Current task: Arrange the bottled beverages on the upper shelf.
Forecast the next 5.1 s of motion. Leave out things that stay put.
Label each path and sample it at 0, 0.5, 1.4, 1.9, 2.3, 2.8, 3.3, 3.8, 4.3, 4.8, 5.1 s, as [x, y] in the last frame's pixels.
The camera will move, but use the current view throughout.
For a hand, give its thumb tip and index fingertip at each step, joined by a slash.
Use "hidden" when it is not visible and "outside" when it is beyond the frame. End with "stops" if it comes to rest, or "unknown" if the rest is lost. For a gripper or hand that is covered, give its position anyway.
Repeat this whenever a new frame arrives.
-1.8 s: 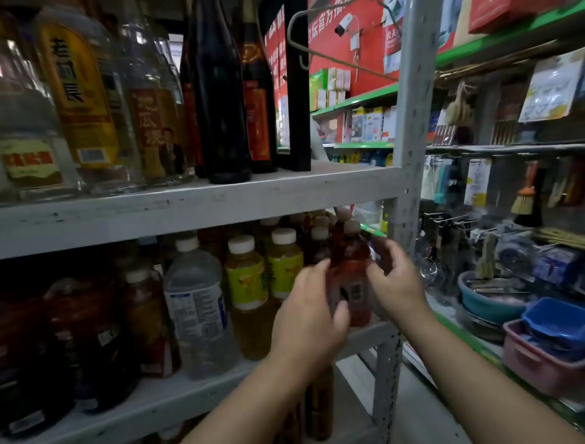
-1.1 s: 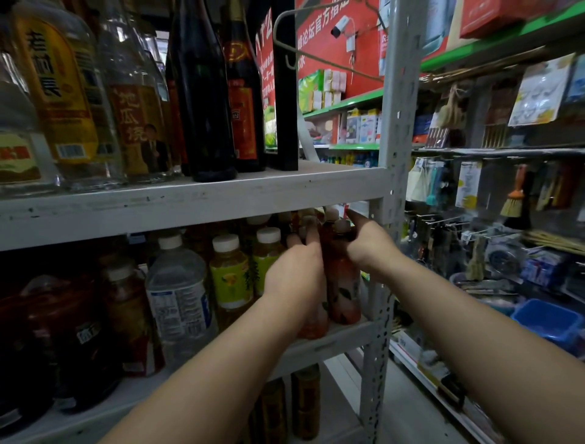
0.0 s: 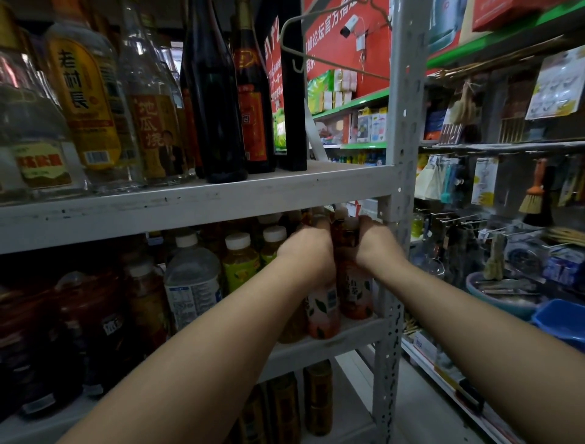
peach tea bottle with pink label: [354, 273] [352, 273] [351, 274] [350, 273] [337, 256] stops
peach tea bottle with pink label: [323, 293] [322, 291] [325, 293] [327, 294] [302, 293] stops
jasmine tea bottle with green label: [272, 251] [272, 251] [272, 251] [272, 251] [272, 251] [270, 297] [270, 293] [265, 292] [263, 292] [263, 293] [217, 320]
jasmine tea bottle with green label: [241, 270] [241, 270] [241, 270] [241, 270] [241, 270] [242, 304] [244, 296] [246, 296] [244, 297] [244, 298] [236, 310]
left hand: [333, 269]/[325, 222] [327, 252]/[324, 224] [329, 262]/[320, 218] [324, 262]/[321, 213] [309, 270]/[299, 226] [258, 246]/[228, 245] [255, 250]/[244, 233] [260, 269]/[244, 236] [251, 264]/[246, 230] [258, 266]/[233, 222] [171, 325]/[145, 300]
right hand: [331, 246]/[344, 228] [340, 239]/[341, 219] [339, 248]/[352, 231] [342, 246]/[344, 237] [329, 245]/[332, 229] [253, 248]/[276, 227] [270, 254]/[269, 228] [262, 253]/[266, 228] [271, 252]/[267, 233] [274, 241]/[274, 226] [224, 254]/[219, 232]

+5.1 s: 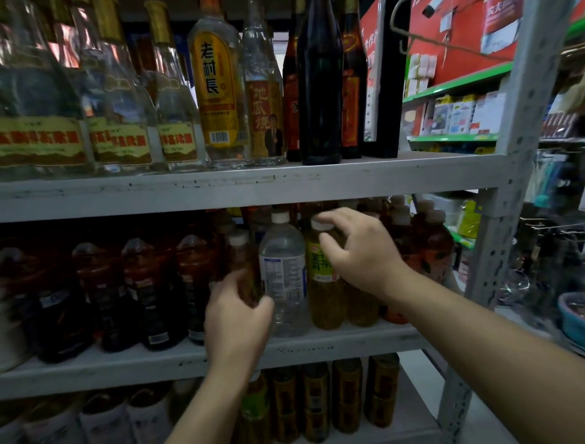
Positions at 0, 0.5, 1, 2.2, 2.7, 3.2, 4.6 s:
small amber drink bottle with red label: [241, 264] [241, 264] [241, 264] [233, 283] [238, 288] stops
dark energy drink bottle: [198, 279] [198, 279] [198, 279] [198, 279] [200, 278] [197, 280] [186, 286]
left hand: [265, 291]/[244, 266] [312, 323]/[257, 292] [289, 324]/[261, 293] [245, 327]/[239, 309] [225, 313]/[174, 289] [217, 311]/[172, 283] [223, 324]/[173, 283]
right hand: [321, 232]/[315, 211] [280, 231]/[280, 231] [269, 223]/[285, 222] [231, 246]/[216, 237] [229, 243]/[240, 250] [221, 238]/[232, 249] [175, 238]/[189, 244]

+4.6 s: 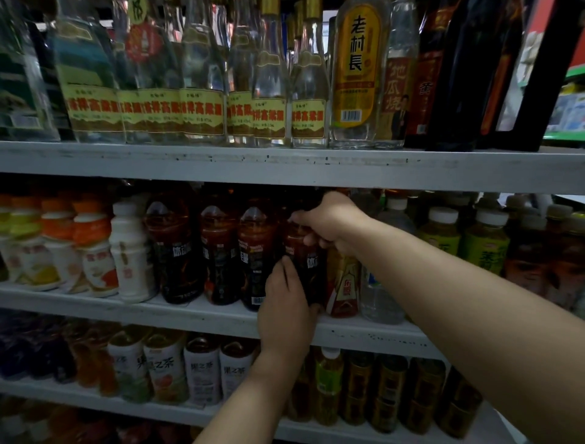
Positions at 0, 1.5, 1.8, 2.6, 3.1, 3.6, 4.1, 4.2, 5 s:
dark energy drink bottle: [305, 256] [290, 252] [285, 252] [156, 223] stops
dark energy drink bottle: [259, 255] [254, 252] [253, 252] [130, 252] stops
dark energy drink bottle: [220, 254] [220, 254] [220, 254] [220, 254] [211, 258] [212, 254] [213, 254] [210, 254] [208, 257]
left hand: [319, 299]/[280, 252] [269, 219]/[261, 198] [270, 225]/[257, 199] [165, 212]/[165, 192] [172, 212]/[150, 202] [157, 221]/[159, 207] [171, 219]/[160, 202] [166, 218]/[159, 205] [170, 219]/[167, 194]
right hand: [293, 211]/[301, 219] [288, 222]/[299, 215] [286, 224]/[301, 213] [219, 225]/[234, 201] [179, 214]/[216, 192] [191, 215]/[202, 197] [186, 214]/[206, 195] [190, 215]/[202, 198] [183, 213]/[203, 195]

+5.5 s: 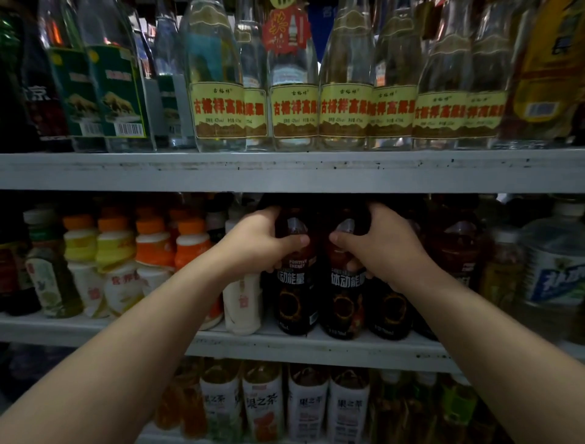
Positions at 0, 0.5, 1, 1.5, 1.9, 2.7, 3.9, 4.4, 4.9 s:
dark energy drink bottle: [345, 278] [269, 248] stops
dark energy drink bottle: [296, 276] [291, 293] stops
white milk drink bottle: [242, 295] [242, 295] [217, 283] [227, 282] [229, 276] [222, 276] [182, 289] stops
orange and white milk drink bottle: [196, 255] [196, 255] [196, 255] [197, 276] [198, 278] [186, 278] [167, 283] stops
orange and white milk drink bottle: [155, 258] [155, 258] [155, 258] [155, 258] [155, 258] [155, 258] [155, 258] [149, 275] [146, 275]
yellow and white milk drink bottle: [119, 265] [119, 265] [119, 265] [119, 265] [119, 265] [119, 265] [119, 265] [99, 276] [79, 275]
left hand: [306, 235]/[294, 218] [220, 226]/[224, 214] [177, 231]/[172, 203] [207, 231]/[191, 207] [211, 227]/[194, 215] [200, 228]/[210, 211] [101, 226]/[109, 204] [109, 229]/[113, 213] [115, 235]/[122, 213]
right hand: [330, 230]/[346, 215] [277, 253]/[276, 226] [211, 225]/[225, 217] [236, 232]/[230, 233] [231, 219]/[229, 216] [230, 228]/[229, 217] [117, 227]/[138, 216] stops

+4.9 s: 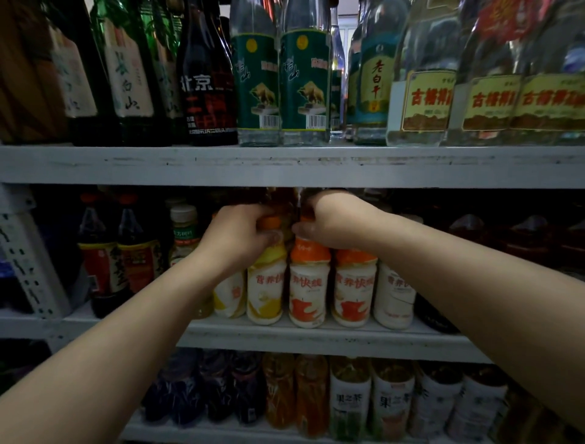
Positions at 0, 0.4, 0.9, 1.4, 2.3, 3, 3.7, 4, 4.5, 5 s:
yellow and white milk drink bottle: [266, 275] [266, 271] [274, 270] [280, 294] [280, 294] [280, 294] [264, 280] [262, 271] stops
yellow and white milk drink bottle: [229, 291] [229, 291] [229, 291] [229, 291] [229, 291] [229, 291] [221, 273] [220, 272] [222, 270] [225, 270]
left hand: [281, 232]/[280, 210] [281, 229]/[282, 209] [278, 222]/[281, 205] [307, 245]/[299, 196] [325, 274]/[321, 208] [325, 271]/[319, 205] [226, 223]/[230, 204] [223, 227]/[227, 224] [162, 252]/[158, 232] [141, 278]/[117, 254]
right hand: [292, 224]/[300, 211] [294, 224]/[303, 213] [342, 223]/[347, 217] [340, 221]/[341, 214] [341, 221]/[345, 219] [343, 223]/[349, 217] [255, 225]/[255, 221] [231, 219]/[231, 217] [211, 217]/[217, 218] [213, 214]/[217, 216]

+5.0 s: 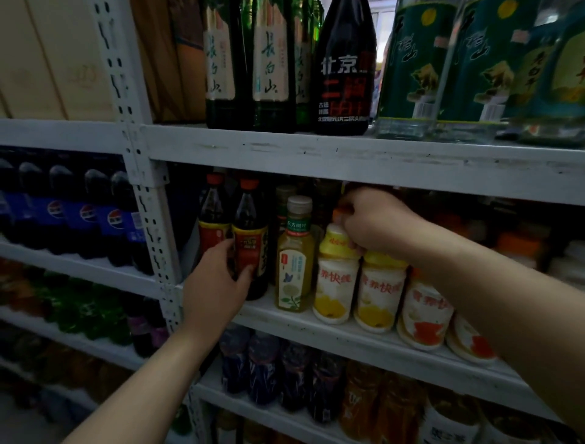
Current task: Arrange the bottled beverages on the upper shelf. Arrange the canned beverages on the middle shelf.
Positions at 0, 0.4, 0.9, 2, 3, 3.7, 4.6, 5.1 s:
blue sports drink bottle: [235, 362] [235, 362] [235, 362] [235, 362] [234, 356] [225, 355] [226, 353] [222, 337]
blue sports drink bottle: [264, 371] [264, 371] [264, 371] [264, 371] [258, 367] [251, 367] [247, 363] [246, 364]
left hand: [250, 263]/[230, 237] [222, 253]/[200, 229] [215, 251]/[216, 226] [218, 262]/[213, 238] [242, 342]/[229, 314] [235, 340]/[235, 322] [235, 340]/[236, 317] [236, 354]/[239, 339]
right hand: [333, 210]/[334, 212] [322, 208]/[330, 206] [231, 203]/[240, 194] [228, 216]/[242, 200] [256, 342]/[265, 331] [239, 338]/[256, 335] [249, 344]/[260, 326] [326, 369]/[329, 354]

